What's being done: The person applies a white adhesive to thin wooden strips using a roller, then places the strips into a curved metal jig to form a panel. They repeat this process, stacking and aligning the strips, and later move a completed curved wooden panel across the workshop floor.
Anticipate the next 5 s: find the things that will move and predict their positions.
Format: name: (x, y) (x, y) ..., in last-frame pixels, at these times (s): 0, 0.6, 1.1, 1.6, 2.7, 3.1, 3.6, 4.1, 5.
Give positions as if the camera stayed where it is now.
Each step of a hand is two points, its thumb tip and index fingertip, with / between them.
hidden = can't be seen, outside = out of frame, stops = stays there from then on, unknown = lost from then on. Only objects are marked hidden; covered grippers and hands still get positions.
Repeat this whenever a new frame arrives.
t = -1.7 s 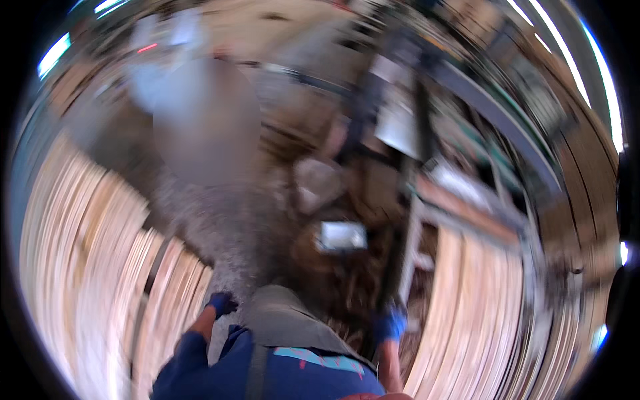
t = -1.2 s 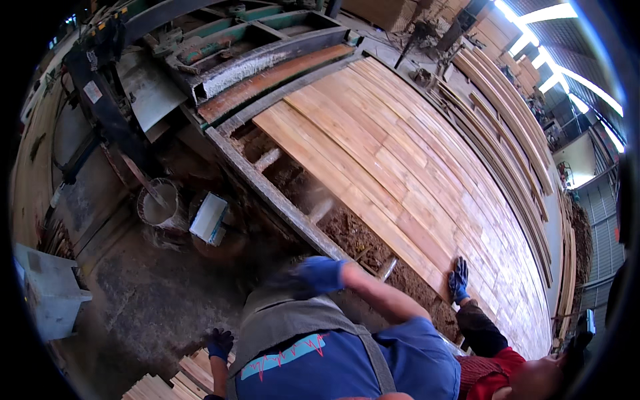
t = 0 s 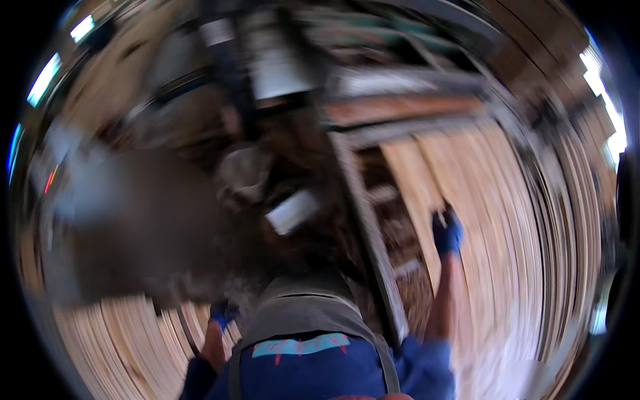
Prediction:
left hand: (230, 297)/(236, 299) (215, 314)/(214, 315) (230, 284)/(234, 287) (231, 289)/(237, 291) (228, 270)/(234, 272) (237, 290)/(245, 294) (244, 301)/(251, 302) (242, 294)/(246, 297) outside
right hand: (434, 211)/(443, 207) (356, 193)/(354, 181) (330, 212)/(330, 202) (286, 241)/(287, 234) (281, 242)/(280, 233) (282, 230)/(282, 222) (339, 100)/(348, 95) (341, 104)/(342, 100) (417, 261)/(425, 263)

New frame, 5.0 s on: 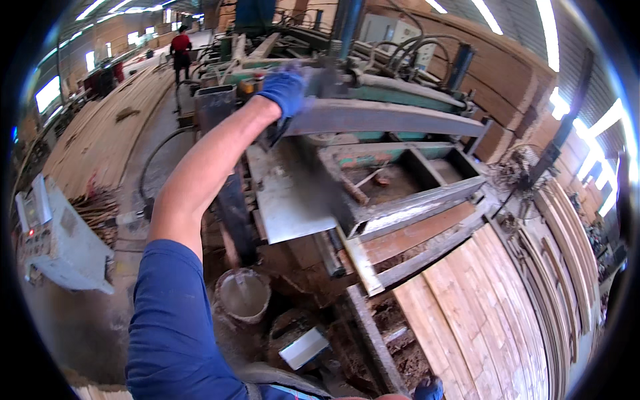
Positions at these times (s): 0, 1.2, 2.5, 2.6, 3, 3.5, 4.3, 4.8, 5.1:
left hand: (311, 103)/(305, 74) outside (102, 351)/(106, 350) (94, 325)/(96, 324) (88, 205)/(90, 207) (97, 192)/(98, 192) (125, 131)/(127, 132) (146, 94)/(147, 94) (150, 92)/(151, 93)
right hand: (427, 378)/(433, 376) (421, 337)/(428, 335) (84, 219)/(86, 219) (95, 223)/(99, 224) (150, 216)/(150, 220) (131, 142)/(133, 146) (162, 100)/(162, 103) (173, 103)/(173, 105) (179, 86)/(179, 88)

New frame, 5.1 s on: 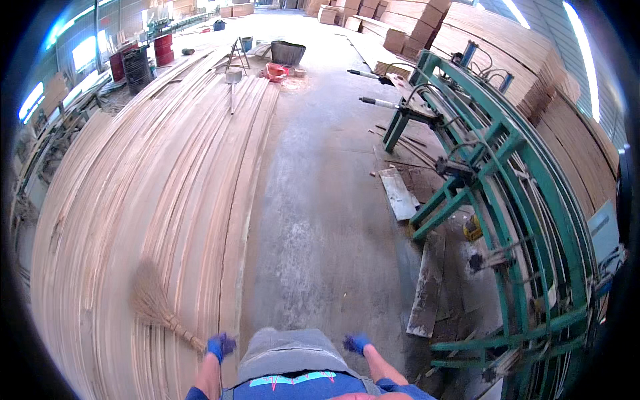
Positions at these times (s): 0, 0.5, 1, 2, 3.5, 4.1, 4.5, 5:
left hand: (224, 333)/(230, 335) (243, 232)/(248, 235) (257, 171)/(262, 175) (294, 101)/(295, 103) (382, 66)/(382, 70) (412, 68)/(413, 72) (409, 71)/(410, 73) (406, 69)/(406, 74)
right hand: (345, 335)/(343, 339) (326, 196)/(328, 199) (319, 102)/(319, 105) (342, 65)/(342, 67) (392, 85)/(391, 87) (428, 88)/(427, 92) (421, 83)/(420, 85) (425, 85)/(426, 90)

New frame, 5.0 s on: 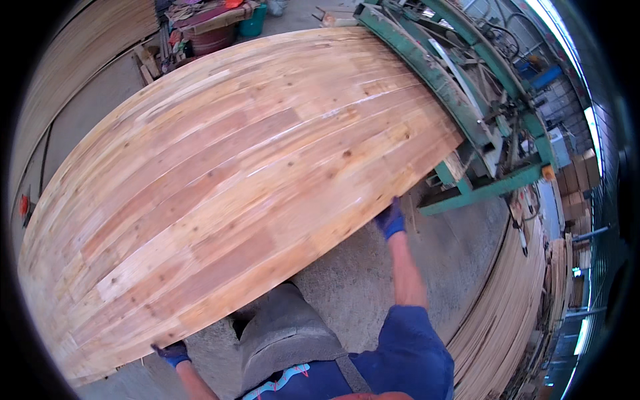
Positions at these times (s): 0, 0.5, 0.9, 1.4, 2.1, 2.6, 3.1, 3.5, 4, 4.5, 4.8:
large glued wooden panel: (205, 185) (180, 187) (91, 314) (83, 334) (80, 341) (137, 204) (94, 181) (81, 210) (88, 218) (46, 296) (46, 296)
left hand: (153, 344)/(160, 330) (189, 317)/(197, 303) (178, 338)/(183, 330) (126, 362)/(132, 359) (136, 393)/(140, 386) (268, 254)/(283, 259) (174, 253)/(187, 253) (155, 267)/(164, 262) (160, 269)/(169, 265) (139, 287)/(160, 278) (116, 384)/(112, 360)
right hand: (397, 195)/(380, 191) (352, 210)/(345, 208) (300, 275)/(285, 273) (251, 307)/(246, 304) (234, 323)/(230, 321) (318, 210)/(316, 218) (245, 181)/(247, 187) (210, 194)/(214, 198) (218, 202)/(221, 204) (152, 276)/(155, 273) (147, 337)/(150, 329)

